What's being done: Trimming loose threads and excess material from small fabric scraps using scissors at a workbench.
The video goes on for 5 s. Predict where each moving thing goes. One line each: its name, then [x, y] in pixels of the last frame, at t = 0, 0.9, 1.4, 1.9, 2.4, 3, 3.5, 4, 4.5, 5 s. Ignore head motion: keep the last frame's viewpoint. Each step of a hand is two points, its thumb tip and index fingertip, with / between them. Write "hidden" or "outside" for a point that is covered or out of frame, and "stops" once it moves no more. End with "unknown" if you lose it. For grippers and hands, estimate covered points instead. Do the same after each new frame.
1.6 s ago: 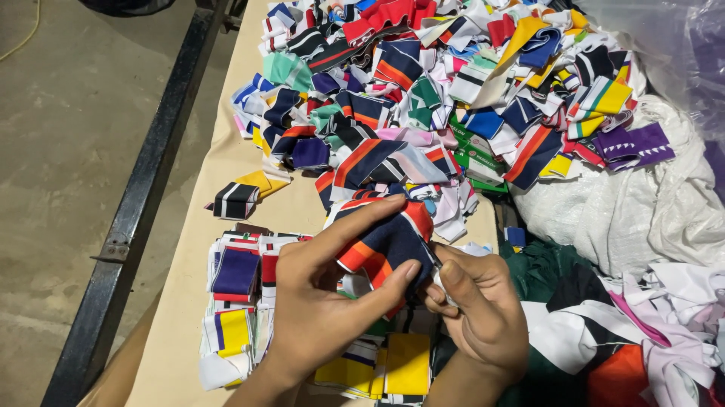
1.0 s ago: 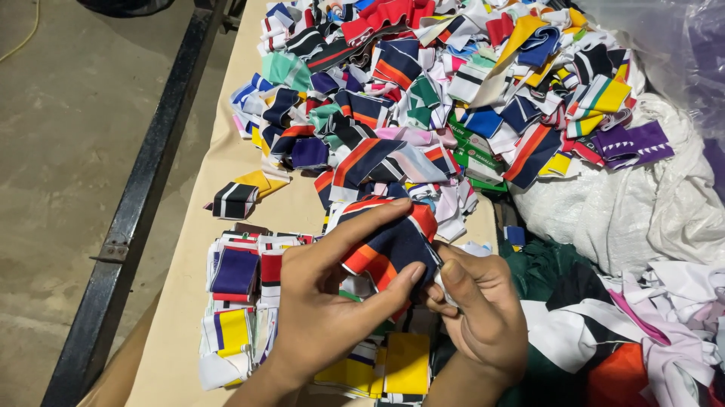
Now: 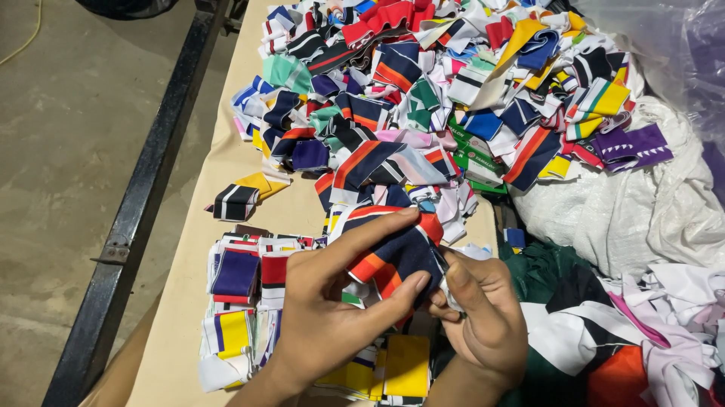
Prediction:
navy fabric strip with orange and red stripes: [399, 251] [400, 255] [401, 257] [381, 250] [384, 252] [387, 256] [387, 255] [374, 249] [382, 252] [384, 254]
small white-handled thread snips: [446, 287] [446, 290] [447, 291] [436, 284] stops
left hand: [424, 277]/[409, 212] [424, 282]/[411, 219] [426, 285]/[413, 218] [400, 263]/[389, 217] [406, 269]/[395, 215] [405, 276]/[401, 219] [405, 276]/[403, 218] [400, 264]/[393, 222] [407, 277]/[396, 216] [410, 278]/[396, 220]
right hand: [454, 266]/[433, 296] [452, 266]/[438, 305] [453, 267]/[440, 306] [440, 267]/[436, 310] [442, 269]/[441, 313] [443, 271]/[433, 312] [441, 269]/[443, 315] [441, 268]/[447, 314] [442, 269]/[445, 313] [440, 271]/[434, 312]

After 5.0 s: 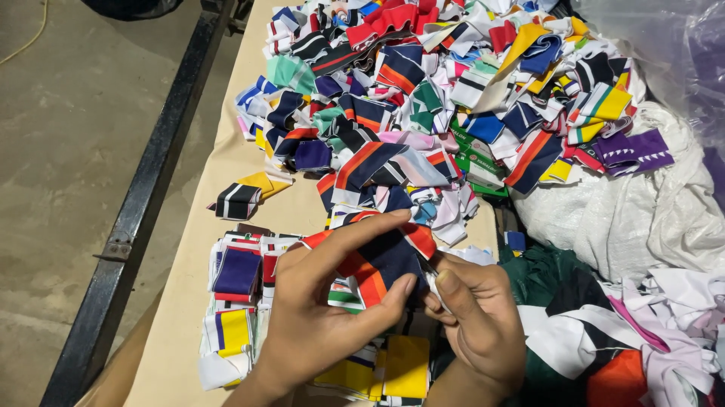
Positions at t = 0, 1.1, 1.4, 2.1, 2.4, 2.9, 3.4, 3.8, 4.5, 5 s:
left hand: [413, 278]/[401, 219] [415, 278]/[402, 208] [415, 278]/[404, 210] [420, 281]/[408, 213] [419, 281]/[408, 213] [423, 287]/[408, 210] [418, 280]/[401, 212] [402, 264]/[395, 218] [416, 273]/[399, 209] [415, 279]/[400, 210]
right hand: [442, 271]/[436, 313] [445, 271]/[448, 313] [443, 269]/[439, 310] [446, 270]/[435, 309] [446, 272]/[436, 311] [448, 269]/[439, 311] [450, 269]/[426, 303] [441, 269]/[430, 307] [444, 269]/[432, 309] [444, 270]/[422, 302]

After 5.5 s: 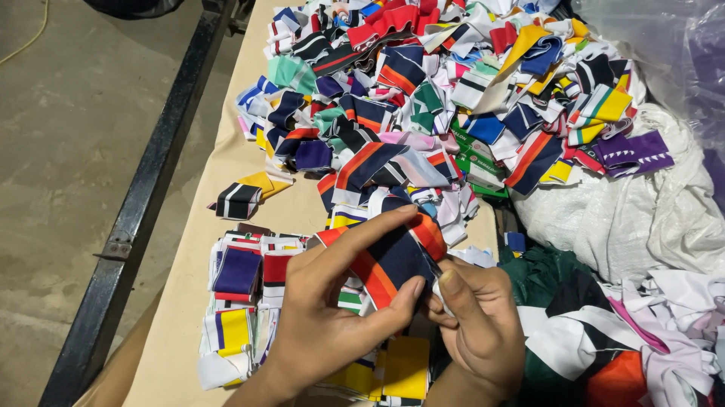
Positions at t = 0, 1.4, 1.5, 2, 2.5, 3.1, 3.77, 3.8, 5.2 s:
navy fabric strip with orange and red stripes: [394, 253] [381, 248] [378, 246] [388, 255] [393, 252] stops
left hand: [423, 282]/[409, 213] [398, 252]/[399, 231] [399, 262]/[388, 216] [410, 279]/[407, 215] [415, 275]/[409, 212] [417, 275]/[409, 213] [414, 274]/[402, 207] [414, 274]/[401, 207] [417, 276]/[408, 208]

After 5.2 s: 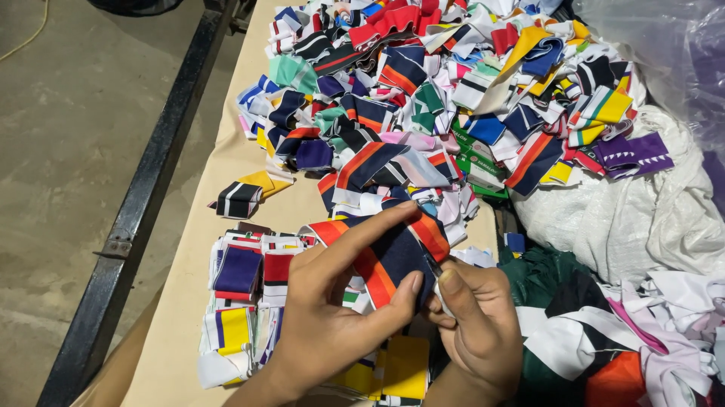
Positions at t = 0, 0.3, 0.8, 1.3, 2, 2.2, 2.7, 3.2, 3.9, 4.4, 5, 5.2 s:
navy fabric strip with orange and red stripes: [395, 250] [396, 252] [399, 253] [383, 248] [393, 251] [394, 252] [396, 254] [396, 254] [397, 257] [399, 257] [387, 251] [377, 247]
left hand: [419, 276]/[410, 208] [419, 276]/[412, 211] [420, 281]/[414, 214] [407, 268]/[391, 216] [417, 274]/[406, 215] [418, 274]/[406, 218] [419, 278]/[408, 218] [419, 276]/[411, 216] [425, 281]/[414, 218] [424, 282]/[418, 221] [406, 261]/[399, 223] [406, 270]/[395, 214]

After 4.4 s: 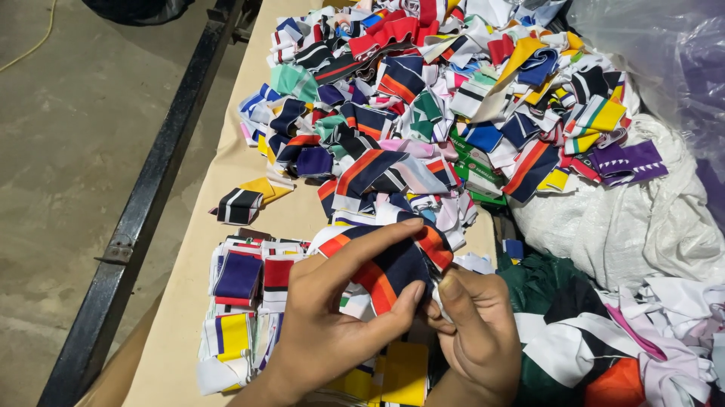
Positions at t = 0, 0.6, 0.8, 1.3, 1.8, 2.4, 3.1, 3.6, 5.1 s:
navy fabric strip with orange and red stripes: [398, 262] [386, 256] [376, 252] [386, 262] [384, 262] [385, 261] [389, 264] [386, 260] [382, 245]
left hand: [422, 287]/[415, 227] [404, 267]/[398, 229] [404, 276]/[393, 220] [410, 285]/[410, 229] [408, 286]/[410, 226] [410, 288]/[411, 225] [411, 290]/[414, 228] [408, 286]/[413, 223] [411, 274]/[404, 219]
right hand: [448, 278]/[433, 318] [438, 277]/[434, 317] [435, 282]/[426, 317] [437, 282]/[433, 325] [438, 283]/[429, 324] [434, 284]/[442, 327] [440, 284]/[437, 324] [436, 283]/[434, 320] [442, 278]/[416, 302]

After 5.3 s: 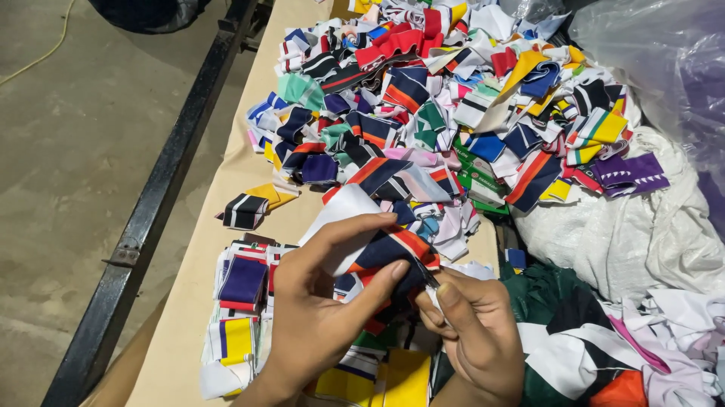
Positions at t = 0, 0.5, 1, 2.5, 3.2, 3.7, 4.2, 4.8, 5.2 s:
navy fabric strip with orange and red stripes: [379, 249] [388, 257] [393, 259] [397, 262] [399, 261] [396, 265] stops
left hand: [404, 265]/[391, 218] [410, 279]/[411, 232] [416, 281]/[414, 232] [419, 291]/[422, 235] [423, 289]/[423, 236] [416, 285]/[418, 244] [409, 290]/[417, 245] stops

